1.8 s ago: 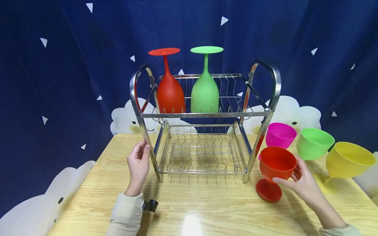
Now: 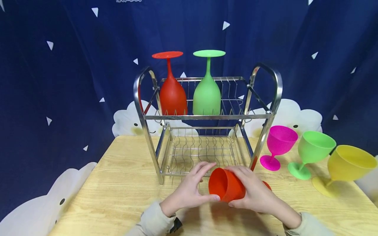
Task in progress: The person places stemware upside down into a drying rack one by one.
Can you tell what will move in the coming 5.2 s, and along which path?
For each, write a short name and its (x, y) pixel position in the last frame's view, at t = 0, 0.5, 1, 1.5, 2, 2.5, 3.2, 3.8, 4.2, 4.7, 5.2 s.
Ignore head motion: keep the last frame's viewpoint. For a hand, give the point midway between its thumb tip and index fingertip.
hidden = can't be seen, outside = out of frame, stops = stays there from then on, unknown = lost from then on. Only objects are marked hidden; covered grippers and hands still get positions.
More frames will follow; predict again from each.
red plastic goblet: (232, 186) (229, 187) (225, 181) (227, 171) (228, 174) (235, 176) (257, 163) (272, 135) (280, 92) (253, 68) (239, 76)
left hand: (220, 180) (222, 184) (210, 179) (206, 176) (210, 183) (192, 170) (145, 145) (151, 141) stops
right hand: (228, 186) (224, 186) (242, 180) (237, 177) (233, 173) (240, 174) (260, 163) (276, 136) (280, 98) (256, 68) (240, 76)

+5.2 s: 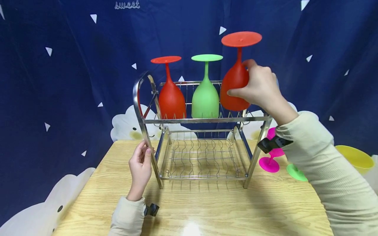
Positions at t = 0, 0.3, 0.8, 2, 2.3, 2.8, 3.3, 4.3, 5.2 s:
red plastic goblet: (236, 79) (234, 89) (232, 93) stops
pink plastic goblet: (276, 151) (276, 151) (276, 151) (276, 151) (276, 151) (280, 145) (281, 148) (291, 161) (279, 174)
right hand: (237, 79) (234, 87) (236, 87) (289, 130) (288, 140) (284, 140) (285, 141) (295, 154) (280, 167)

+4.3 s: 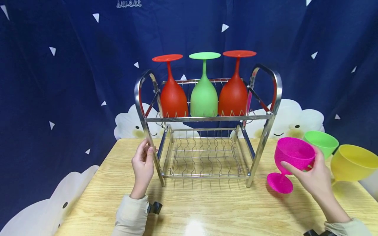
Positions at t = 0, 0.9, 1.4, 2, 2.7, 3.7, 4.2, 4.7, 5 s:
pink plastic goblet: (291, 161) (278, 174) (263, 176) (242, 179) (225, 185) (223, 183) (212, 170) (221, 164) (230, 166)
left hand: (153, 143) (153, 143) (153, 144) (175, 156) (220, 178) (215, 174) (194, 164) (197, 167) (209, 173)
right hand: (298, 153) (283, 166) (266, 169) (241, 173) (224, 183) (235, 178) (259, 169) (244, 169) (241, 163)

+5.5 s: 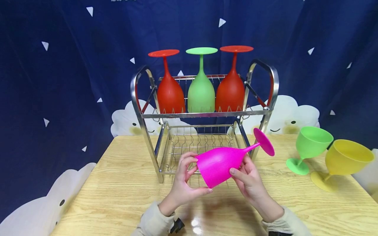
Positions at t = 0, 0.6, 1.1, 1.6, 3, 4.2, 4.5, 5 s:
pink plastic goblet: (226, 163) (226, 166) (227, 167) (216, 158) (178, 151) stops
left hand: (207, 174) (183, 161) (153, 150) (150, 143) (152, 142) stops
right hand: (233, 159) (231, 163) (230, 163) (218, 158) (178, 150) (219, 165) (237, 165) (268, 161)

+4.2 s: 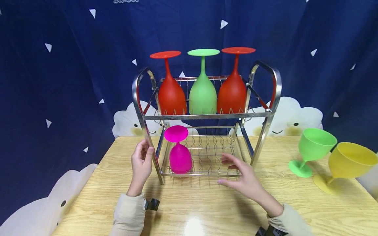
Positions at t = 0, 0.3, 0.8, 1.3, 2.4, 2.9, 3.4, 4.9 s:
yellow plastic goblet: (348, 165) (348, 165) (348, 165) (348, 165) (346, 165) (346, 167) (340, 171) (264, 178)
right hand: (221, 167) (239, 167) (270, 163) (317, 155) (354, 157) (352, 158) (348, 164) (273, 170)

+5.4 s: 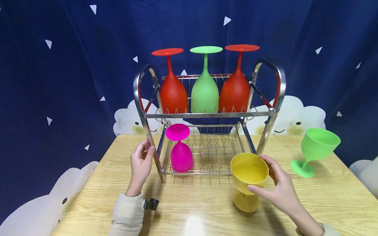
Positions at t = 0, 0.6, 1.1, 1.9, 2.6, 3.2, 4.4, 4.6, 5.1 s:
yellow plastic goblet: (249, 178) (233, 180) (222, 180) (218, 181) (210, 173) (210, 161) (221, 164) (222, 165) (224, 168)
left hand: (155, 144) (168, 151) (211, 168) (219, 174) (195, 162) (187, 159) (199, 169) (200, 170) (184, 163)
right hand: (255, 170) (236, 175) (222, 178) (215, 181) (241, 168) (242, 167) (232, 158) (232, 158) (233, 161)

